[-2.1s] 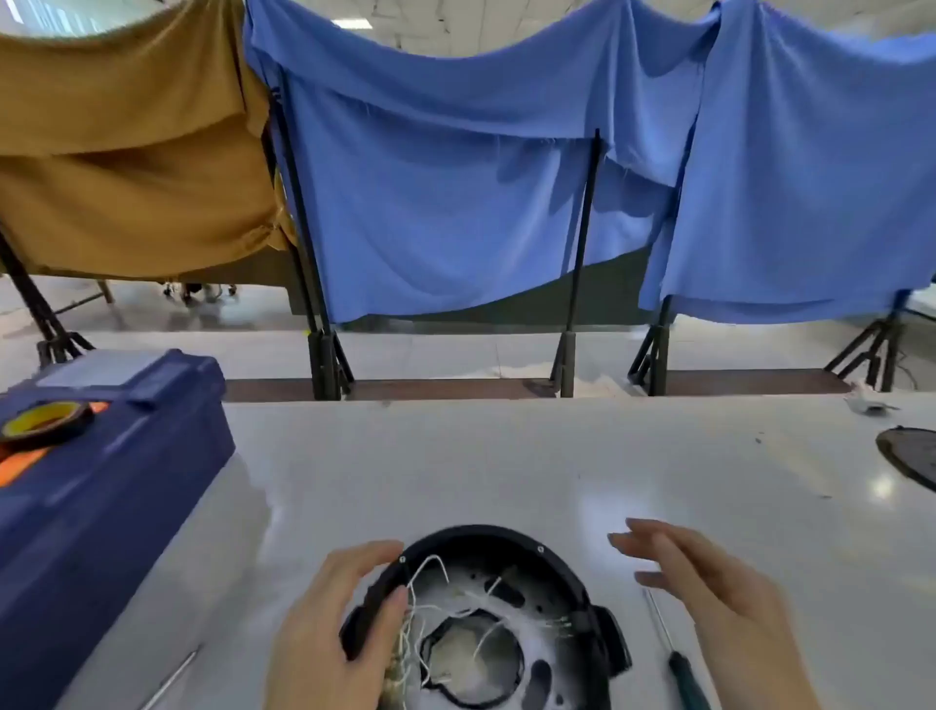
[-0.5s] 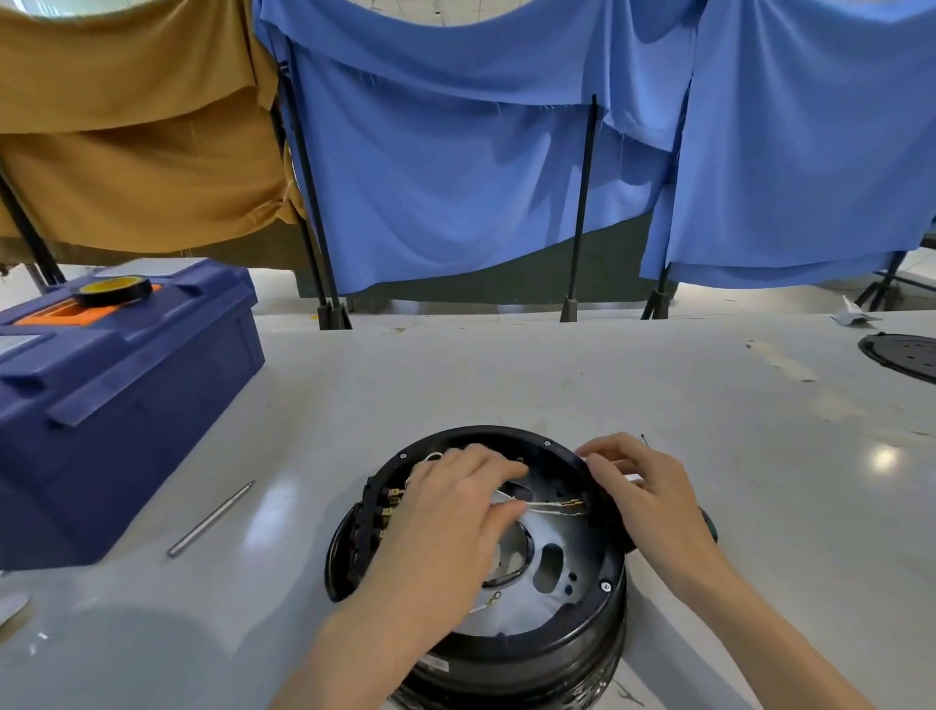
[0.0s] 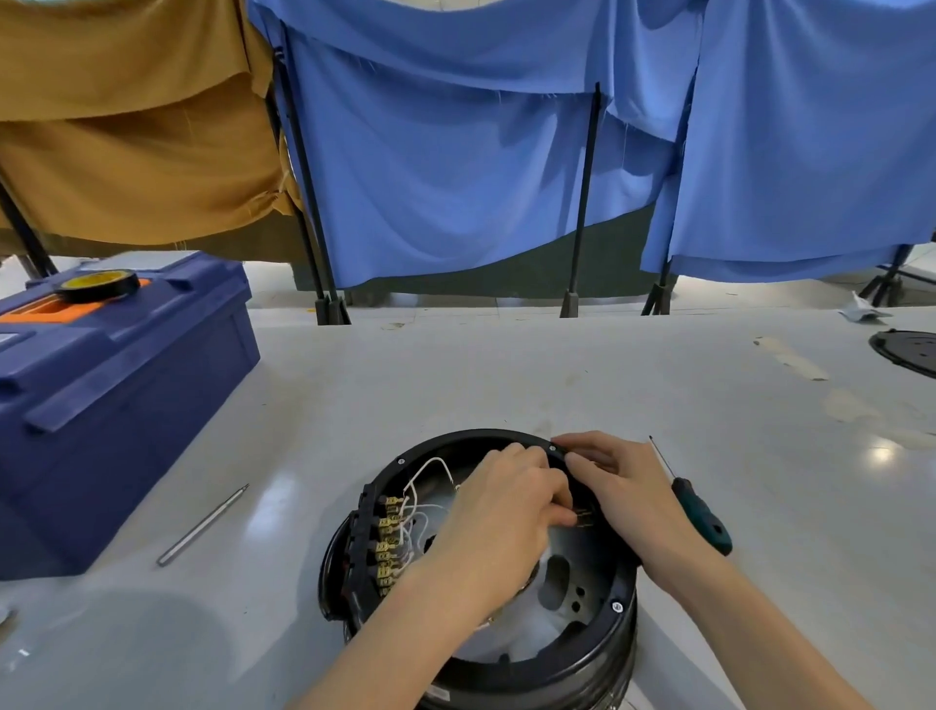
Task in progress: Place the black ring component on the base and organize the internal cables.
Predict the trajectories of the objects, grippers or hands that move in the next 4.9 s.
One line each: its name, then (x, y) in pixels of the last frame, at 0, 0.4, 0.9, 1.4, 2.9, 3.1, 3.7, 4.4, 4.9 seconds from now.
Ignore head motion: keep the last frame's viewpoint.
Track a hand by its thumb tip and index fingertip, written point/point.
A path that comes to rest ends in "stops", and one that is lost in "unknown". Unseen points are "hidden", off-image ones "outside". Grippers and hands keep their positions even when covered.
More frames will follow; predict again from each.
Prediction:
black ring housing: (487, 559) (482, 560) (482, 561) (482, 562) (482, 568) (481, 569) (476, 567) (472, 573) (474, 557)
short white wire with gold connector: (568, 512) (580, 512) (580, 512) (580, 512) (575, 512) (576, 510) (577, 515) (566, 514) (549, 491)
left hand: (579, 496)/(573, 492) (543, 497)/(565, 484) (547, 490)/(569, 498) (570, 557)/(558, 541) (551, 522)/(560, 513) (548, 524)/(558, 520) (543, 524)/(547, 514) (525, 530)/(543, 540) (538, 485)/(546, 444)
right hand: (571, 458)/(548, 443) (570, 456)/(551, 443) (570, 458)/(550, 444) (570, 457)/(553, 445) (570, 456)/(551, 446) (570, 457)/(551, 445) (564, 457)/(551, 447) (562, 458)/(547, 446) (557, 478)/(561, 489)

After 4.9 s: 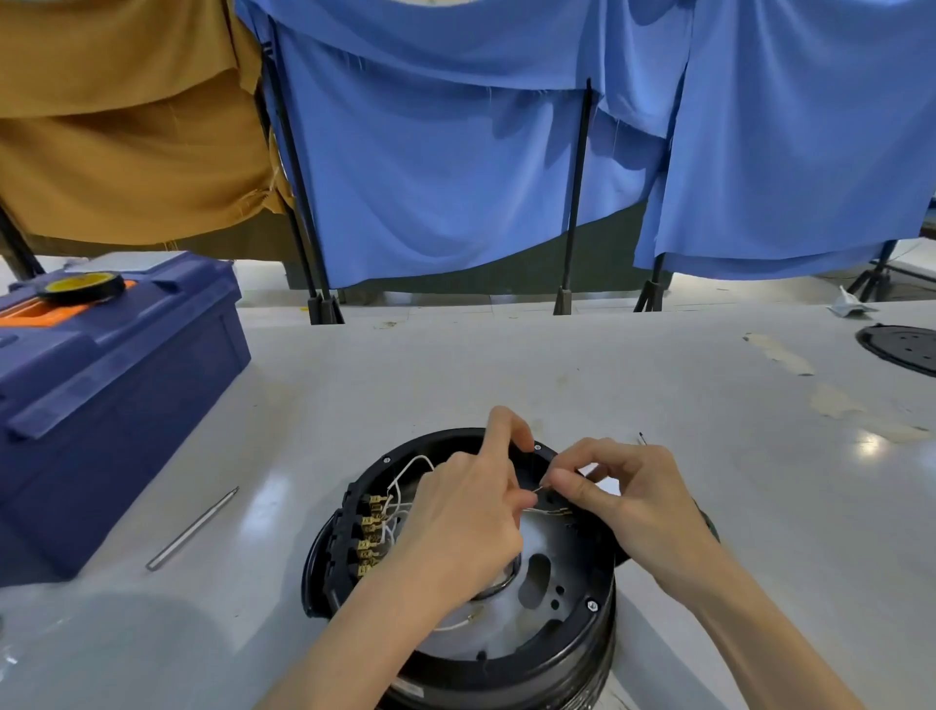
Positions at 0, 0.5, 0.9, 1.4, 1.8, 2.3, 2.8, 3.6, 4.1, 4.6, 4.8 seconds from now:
short white wire with gold connector: (538, 490) (583, 414) (569, 437) (567, 422) stops
left hand: (528, 485)/(534, 444) (521, 459)/(508, 424) (496, 465)/(493, 413) (516, 466)/(527, 436) (573, 519)/(556, 492) (546, 489)/(552, 496) (519, 502)/(534, 502) (528, 483)/(541, 472) (539, 503)/(538, 525) (538, 497)/(542, 487) (538, 501)/(540, 489)
right hand: (546, 477)/(549, 488) (618, 408)/(613, 425) (605, 434)/(618, 458) (574, 413)/(575, 443) (536, 455)/(528, 448) (539, 454)/(530, 448) (545, 460)/(526, 451) (541, 454)/(522, 446) (541, 455)/(526, 448) stops

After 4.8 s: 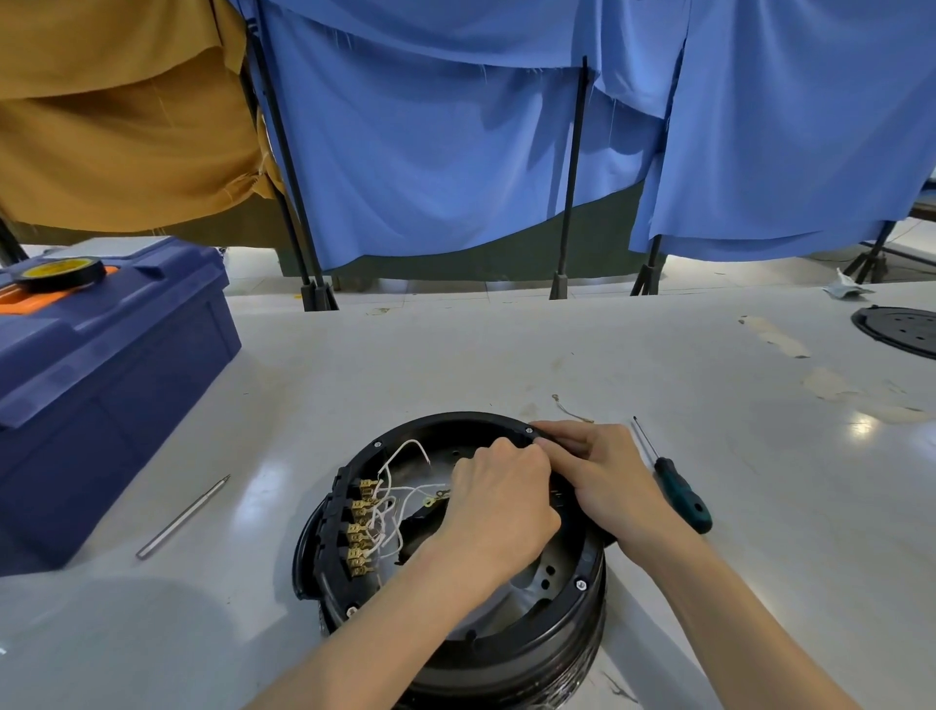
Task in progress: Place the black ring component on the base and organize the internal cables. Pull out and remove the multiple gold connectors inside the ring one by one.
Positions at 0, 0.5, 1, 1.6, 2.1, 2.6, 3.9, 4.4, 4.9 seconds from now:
black ring housing: (456, 543) (454, 546) (453, 545) (452, 539) (455, 535) (454, 536) (496, 565) (518, 571) (517, 572)
short white wire with gold connector: hidden hidden (531, 462) (534, 422) (581, 381) (562, 396) stops
bunch of gold connectors with white leads: (370, 492) (370, 492) (370, 492) (370, 492) (370, 492) (370, 492) (370, 492) (395, 529) (395, 532)
left hand: (530, 485)/(532, 474) (525, 490)/(533, 488) (515, 457)/(526, 465) (540, 436)/(543, 417) (449, 409)/(456, 399) (443, 411)/(454, 402) (413, 440)/(441, 427) (430, 441)/(455, 435) (427, 439)/(455, 435)
right hand: (537, 442)/(522, 428) (537, 443)/(519, 429) (539, 422)/(517, 432) (546, 423)/(545, 421) (628, 381)/(617, 386) (608, 390)/(605, 407) (499, 513)/(514, 525) (429, 487)/(425, 488) (432, 499)/(427, 507)

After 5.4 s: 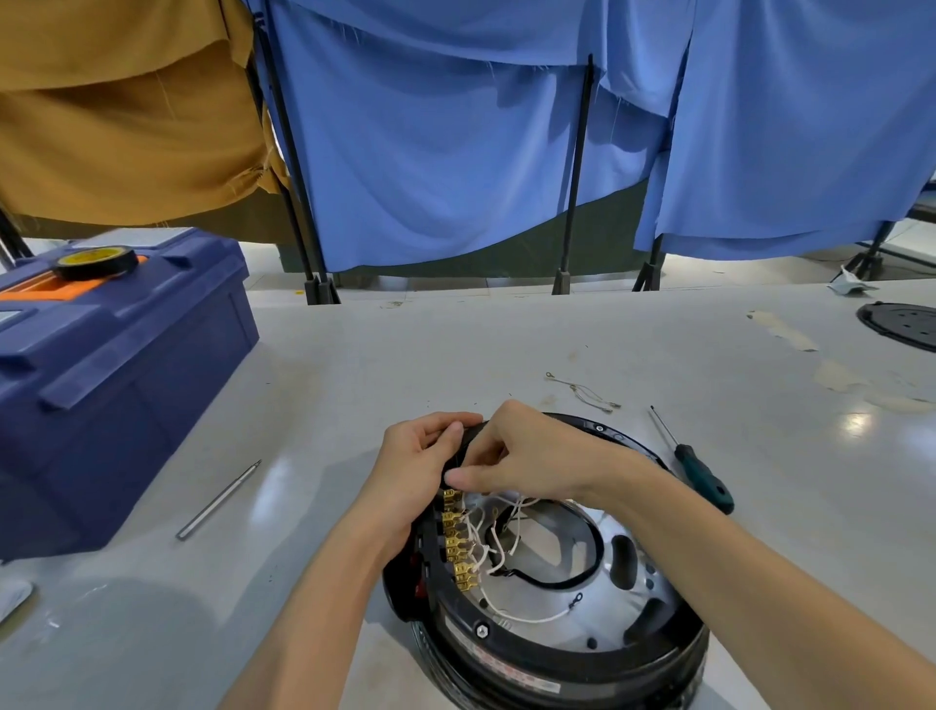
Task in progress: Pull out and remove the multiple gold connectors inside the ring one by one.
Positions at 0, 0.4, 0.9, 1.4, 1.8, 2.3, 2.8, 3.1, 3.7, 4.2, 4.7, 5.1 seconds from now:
bunch of gold connectors with white leads: (456, 502) (451, 509) (452, 511) (455, 510) (449, 510) (448, 509) (443, 519) (442, 524) (446, 529) (442, 528) (442, 530) (435, 534)
left hand: (459, 425)/(484, 419) (459, 426)/(484, 420) (475, 426)/(488, 419) (478, 440)/(486, 419) (479, 437)/(485, 420) (476, 438)/(482, 418) (452, 437)/(463, 423) (454, 456)/(458, 433) (460, 459)/(457, 432) (461, 465)/(461, 433) stops
right hand: (444, 477)/(464, 498) (445, 498)/(453, 499) (457, 501)/(455, 484) (468, 488)/(462, 465) (473, 497)/(461, 477) (477, 499)/(467, 488) (456, 503)/(454, 507) (454, 508)/(460, 513) (447, 512)/(467, 501) (463, 501)/(471, 486) (464, 502)/(477, 489) (467, 486)/(474, 483)

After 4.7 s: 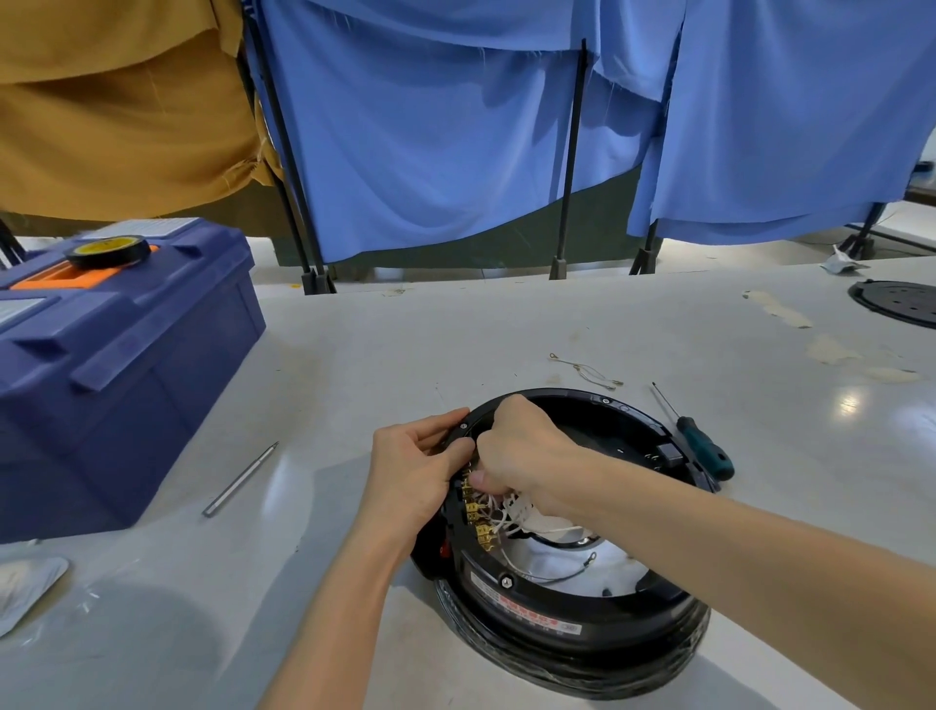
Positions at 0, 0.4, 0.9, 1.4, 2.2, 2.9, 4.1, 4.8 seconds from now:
left hand: (473, 441)/(474, 410) (473, 442)/(478, 408) (472, 439)/(472, 410) (468, 444)/(472, 412) (469, 450)/(457, 413) (467, 452)/(459, 417) (470, 446)/(453, 417) (473, 469)/(452, 424)
right hand: (480, 472)/(494, 458) (483, 457)/(491, 452) (460, 484)/(478, 474) (499, 473)/(496, 478) (475, 504)/(475, 504) (490, 494)/(500, 482) (478, 493)/(470, 480) (483, 514)/(485, 521)

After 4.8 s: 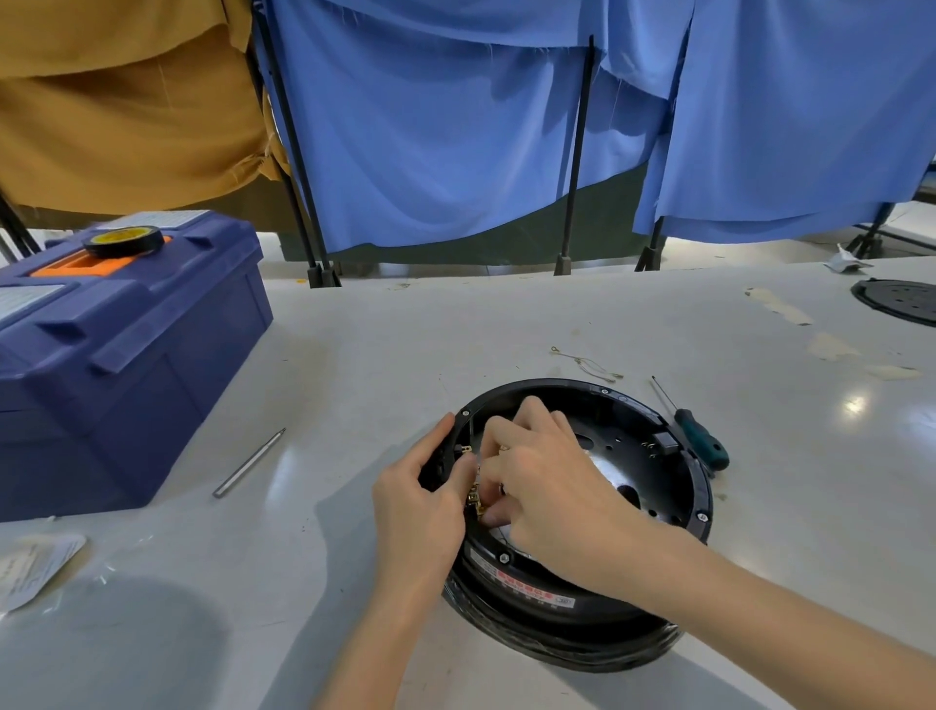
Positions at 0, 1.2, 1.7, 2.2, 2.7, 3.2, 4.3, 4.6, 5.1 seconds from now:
bunch of gold connectors with white leads: (475, 483) (544, 407) (597, 363) (631, 285) (584, 322) (568, 339) stops
left hand: (474, 455)/(455, 412) (479, 452)/(473, 399) (489, 441)/(505, 394) (493, 411)/(498, 367) (474, 409)/(491, 370) (476, 397)/(486, 382) (457, 418)/(475, 399) (456, 417)/(474, 398) (467, 417)/(473, 397)
right hand: (483, 498)/(486, 504) (550, 395)/(546, 408) (617, 338)/(609, 351) (673, 274)/(668, 277) (585, 340)/(578, 343) (579, 326)/(568, 314) (495, 472)/(489, 454) (510, 452)/(482, 443) (476, 474)/(479, 472)

